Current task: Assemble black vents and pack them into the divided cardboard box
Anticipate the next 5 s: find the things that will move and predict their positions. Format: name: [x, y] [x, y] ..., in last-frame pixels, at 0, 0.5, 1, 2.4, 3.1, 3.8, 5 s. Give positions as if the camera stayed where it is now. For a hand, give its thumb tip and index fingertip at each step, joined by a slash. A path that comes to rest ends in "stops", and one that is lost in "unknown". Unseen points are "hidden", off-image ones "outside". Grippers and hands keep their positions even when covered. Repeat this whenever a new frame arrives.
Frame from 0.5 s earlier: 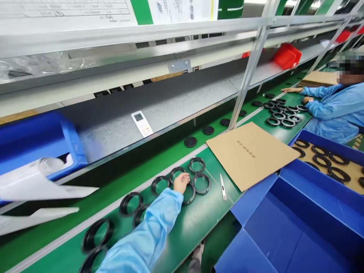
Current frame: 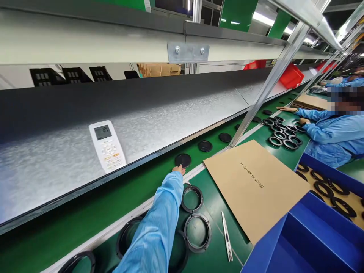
black round vent cover: [183, 160] [201, 190] hidden hidden hidden outside hidden
left hand: [181, 161]/[182, 163] [193, 192]/[190, 195] outside unknown

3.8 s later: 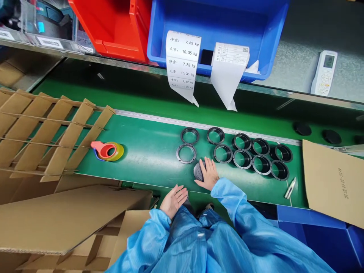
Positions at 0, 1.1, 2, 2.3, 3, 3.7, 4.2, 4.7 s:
small metal snips: [291, 188] [290, 181] outside outside outside outside outside outside
empty blue plastic box: [318, 241] [318, 241] [318, 241] [286, 231] [283, 245] [314, 250] [287, 217] [290, 226]
left hand: [177, 186]/[183, 187] [302, 200]/[298, 196] outside outside outside outside outside/[357, 257] outside

